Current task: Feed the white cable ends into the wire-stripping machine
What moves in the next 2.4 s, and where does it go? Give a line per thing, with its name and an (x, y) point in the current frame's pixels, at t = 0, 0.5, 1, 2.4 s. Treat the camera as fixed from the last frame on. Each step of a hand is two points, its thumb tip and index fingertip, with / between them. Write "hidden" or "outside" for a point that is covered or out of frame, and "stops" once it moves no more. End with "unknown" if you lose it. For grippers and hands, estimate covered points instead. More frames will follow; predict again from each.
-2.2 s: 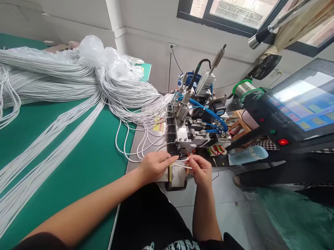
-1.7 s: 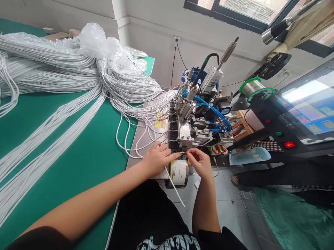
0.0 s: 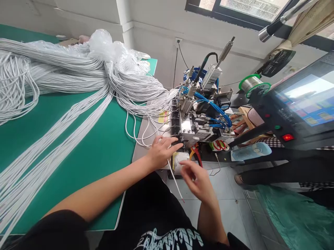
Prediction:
white cable: (176, 142) (165, 137) stops
white cable: (173, 176) (192, 160) (190, 153) (178, 146)
left hand: (172, 149)/(182, 144) (180, 164)/(187, 157) (176, 153)/(183, 151) (166, 147)/(172, 143)
right hand: (182, 172)/(177, 166) (203, 158)/(202, 156) (202, 151)/(197, 151) (192, 154)/(190, 159)

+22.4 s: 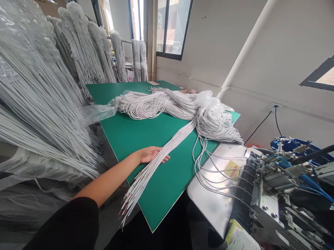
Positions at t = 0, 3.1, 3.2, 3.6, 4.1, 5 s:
bundle of white cables: (161, 154) (163, 153) (164, 153) (170, 155) (183, 168) (212, 177)
left hand: (164, 149)/(169, 154) (164, 152)/(168, 153) (163, 153)/(167, 154) (166, 161)/(168, 161) (178, 201)/(174, 205) (221, 201)/(230, 208)

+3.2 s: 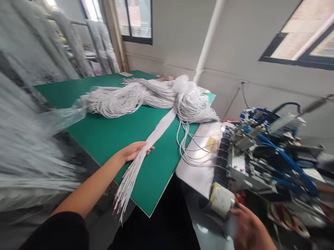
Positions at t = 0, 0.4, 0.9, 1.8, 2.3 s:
bundle of white cables: (148, 144) (154, 145) (167, 153) (194, 154) (190, 152)
left hand: (147, 145)/(152, 144) (152, 151)/(154, 151) (166, 183)/(163, 188) (204, 171)/(211, 174) (203, 174)/(215, 181)

